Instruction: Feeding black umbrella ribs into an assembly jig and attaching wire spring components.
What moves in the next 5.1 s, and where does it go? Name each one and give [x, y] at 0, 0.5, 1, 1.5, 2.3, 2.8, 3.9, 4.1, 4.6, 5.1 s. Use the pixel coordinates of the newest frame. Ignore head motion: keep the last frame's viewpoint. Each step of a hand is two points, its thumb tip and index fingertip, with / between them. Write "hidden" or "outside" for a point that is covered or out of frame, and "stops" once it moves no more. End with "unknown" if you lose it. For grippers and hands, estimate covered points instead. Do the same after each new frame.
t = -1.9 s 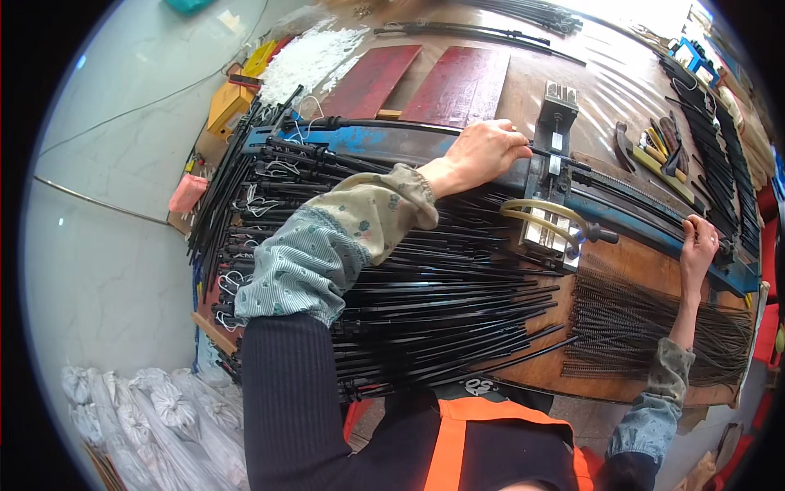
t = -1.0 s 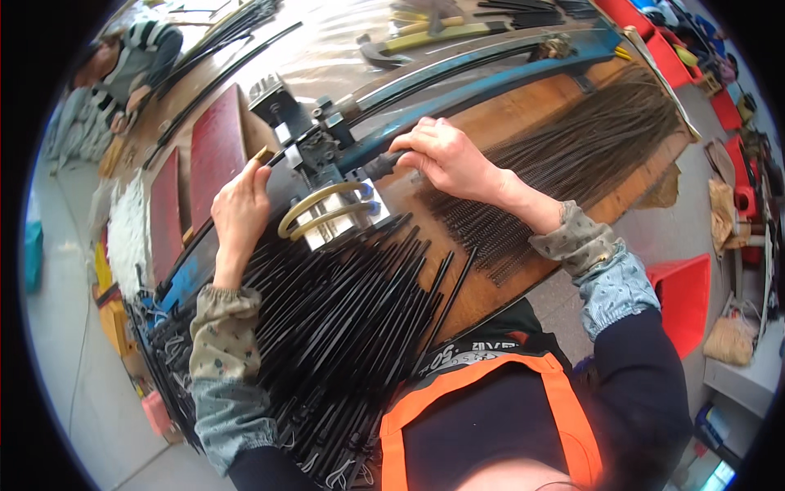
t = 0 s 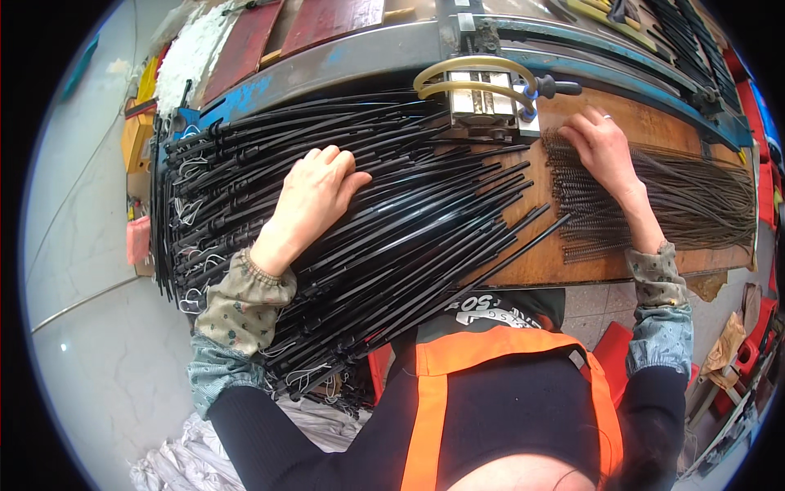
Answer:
black umbrella shaft: hidden [340, 185] [430, 194] [492, 121] [458, 49] outside [194, 97] [196, 99] [335, 39] [337, 38]
long wire spring: hidden hidden [637, 207] [639, 140] [664, 131] [605, 51] outside [518, 3] [592, 54] [595, 52]
left hand: [366, 181]/[348, 176] [404, 169]/[384, 168] [514, 192]/[488, 186] [537, 130]/[567, 113] [509, 62]/[547, 46] outside [223, 63]/[217, 46] [227, 69]/[228, 45] [430, 28]/[410, 25] [432, 30]/[413, 24]
right hand: [568, 130]/[573, 126] [571, 146]/[578, 141] [548, 197]/[554, 175] [626, 152]/[660, 119] [629, 122]/[646, 89] [605, 70]/[604, 59] [399, 28]/[408, 24] [536, 9]/[532, 3] [664, 74]/[666, 73] [665, 75]/[665, 70]

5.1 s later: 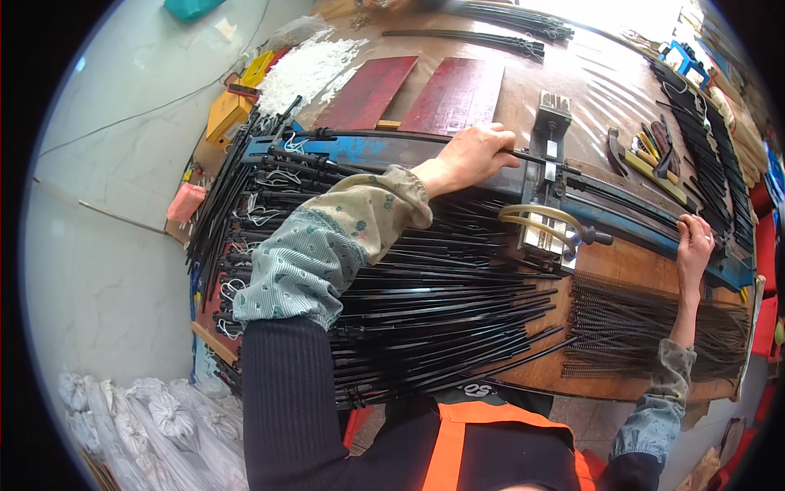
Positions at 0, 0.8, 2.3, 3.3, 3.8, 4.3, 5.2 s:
black umbrella shaft: hidden hidden [468, 286] [631, 228] [587, 208] [544, 187] [331, 131]
long wire spring: hidden hidden [636, 316] [686, 273] [667, 279] [644, 238] [481, 111]
left hand: [519, 163]/[506, 152] [506, 148]/[500, 143] [505, 289]/[506, 280] [622, 234]/[640, 230] [579, 213]/[607, 208] [543, 198]/[576, 188] [361, 120]/[356, 106]
right hand: [684, 223]/[685, 218] [588, 241]/[591, 230] [577, 294]/[575, 283] [687, 272]/[706, 261] [642, 265]/[673, 239] [633, 237]/[642, 212] [494, 144]/[498, 143]

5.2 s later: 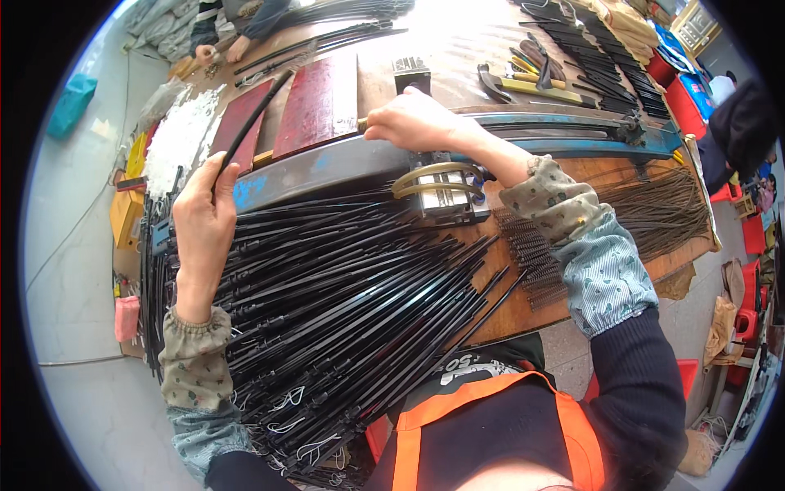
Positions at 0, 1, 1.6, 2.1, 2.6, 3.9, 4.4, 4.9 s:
black umbrella shaft: [208, 190] [324, 142] [331, 146] [328, 133] [285, 127] hidden hidden hidden
black umbrella shaft: hidden hidden hidden hidden hidden [392, 278] [455, 150] [396, 172]
long wire spring: [343, 104] [525, 121] hidden hidden hidden hidden hidden hidden
long wire spring: hidden hidden hidden hidden hidden [549, 238] [585, 173] [554, 170]
left hand: [232, 167]/[224, 155] [393, 132]/[381, 131] [384, 131]/[376, 130] [366, 124]/[359, 122] [375, 261]/[362, 256] [432, 263]/[442, 239] [460, 167]/[497, 143] [412, 175]/[449, 148]
right hand: [367, 130]/[372, 127] [587, 119]/[588, 118] [508, 185]/[509, 162] [503, 221]/[506, 200] [495, 218]/[495, 208] [477, 265]/[469, 231] [571, 163]/[584, 138] [525, 171]/[527, 145]

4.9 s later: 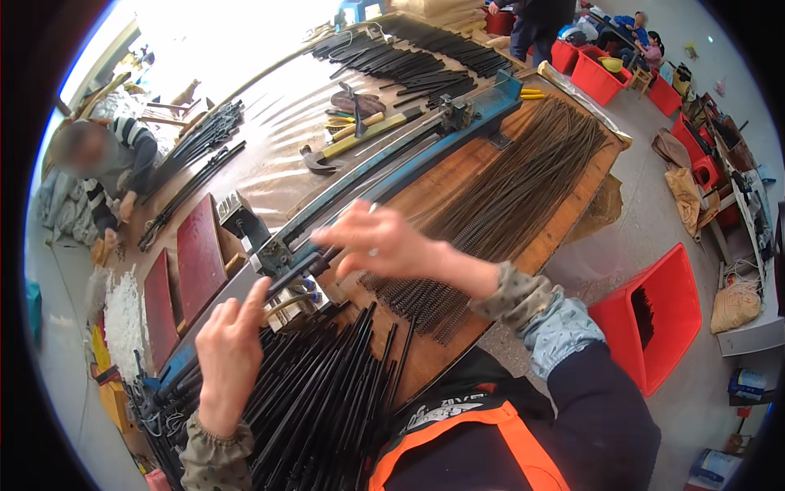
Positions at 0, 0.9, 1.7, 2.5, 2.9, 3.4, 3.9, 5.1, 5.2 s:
black umbrella shaft: [233, 325] [147, 380] [198, 319] [210, 304] [212, 303] [215, 300] [184, 304] hidden hidden
long wire spring: [362, 233] [236, 197] [355, 179] [362, 176] hidden hidden hidden hidden hidden
left hand: [253, 314]/[262, 281] [151, 367]/[141, 351] [235, 286]/[232, 273] [253, 261]/[248, 269] [249, 264]/[244, 269] [249, 262]/[242, 266] [279, 356]/[266, 353] [350, 346]/[341, 344] [344, 337]/[340, 328]
right hand: [340, 250]/[320, 234] [241, 255]/[241, 249] [407, 133]/[406, 131] [414, 140]/[404, 132] [371, 241]/[351, 224] [356, 247]/[349, 240] [384, 284]/[371, 281] [381, 329]/[349, 318] [376, 319]/[350, 294]

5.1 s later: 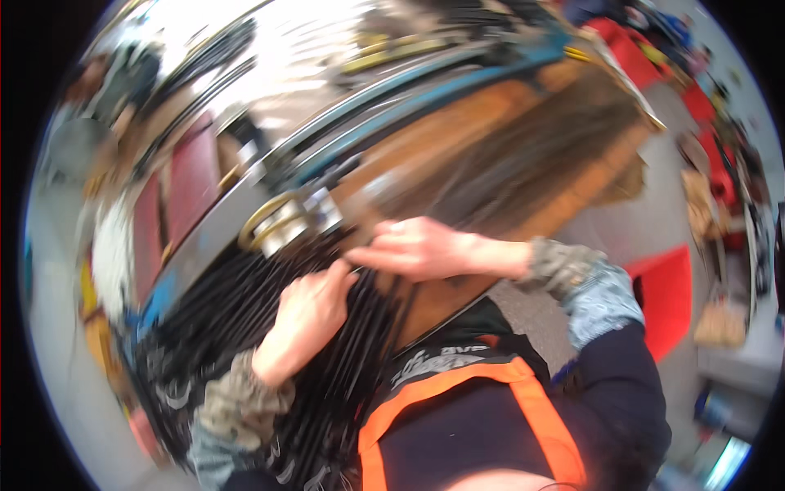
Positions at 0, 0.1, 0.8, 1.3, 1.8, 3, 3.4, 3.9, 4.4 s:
black umbrella shaft: [300, 319] [305, 313] [231, 191] [212, 265] [111, 275] [140, 319] [149, 310] [112, 280] [131, 329]
long wire spring: [448, 203] [459, 195] [425, 119] [396, 149] [341, 79] [180, 161] [334, 86] [241, 128] [300, 116]
left hand: [354, 278]/[344, 275] [350, 267]/[346, 256] [284, 180]/[299, 145] [255, 235]/[259, 199] [122, 246]/[114, 226] [148, 291]/[138, 275] [170, 262]/[163, 245] [135, 239]/[126, 218] [143, 289]/[134, 272]
right hand: [391, 262]/[357, 245] [388, 250]/[365, 217] [416, 134]/[414, 88] [370, 171]/[355, 142] [348, 118]/[340, 112] [232, 182]/[239, 176] [385, 56]/[389, 57] [240, 153]/[239, 152] [319, 107]/[318, 110]

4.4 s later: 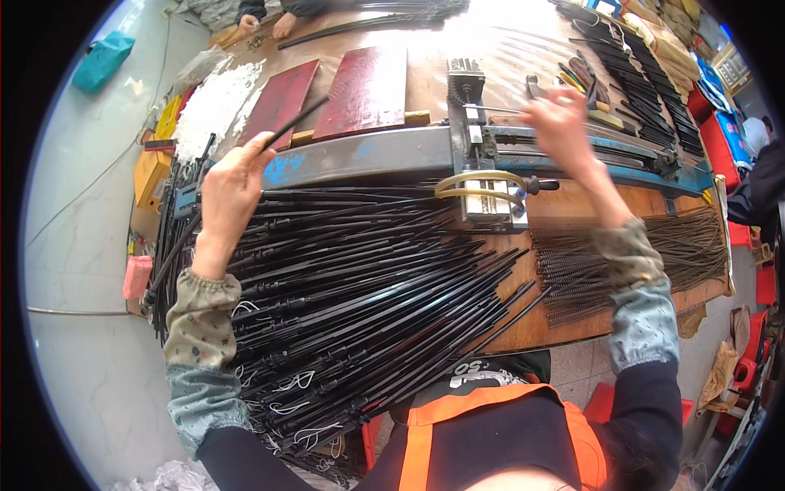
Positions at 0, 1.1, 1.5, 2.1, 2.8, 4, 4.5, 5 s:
black umbrella shaft: [227, 182] [363, 133] [365, 133] [372, 123] hidden hidden hidden hidden
black umbrella shaft: hidden hidden hidden hidden hidden [447, 268] [562, 154] [554, 160]
long wire spring: [509, 110] [571, 137] hidden hidden hidden hidden hidden hidden
long wire spring: hidden hidden hidden hidden hidden [612, 257] [660, 223] [650, 214]
left hand: [271, 152]/[271, 131] [439, 128]/[434, 123] [433, 128]/[421, 128] [421, 117]/[421, 112] [359, 218]/[353, 203] [476, 269]/[486, 255] [582, 178]/[597, 168] [579, 184]/[590, 174]
right hand: [528, 115]/[526, 117] [635, 151]/[634, 141] [567, 199]/[567, 176] [532, 242]/[534, 209] [529, 222]/[535, 218] [546, 270]/[545, 244] [655, 209]/[672, 192] [637, 196]/[650, 181]

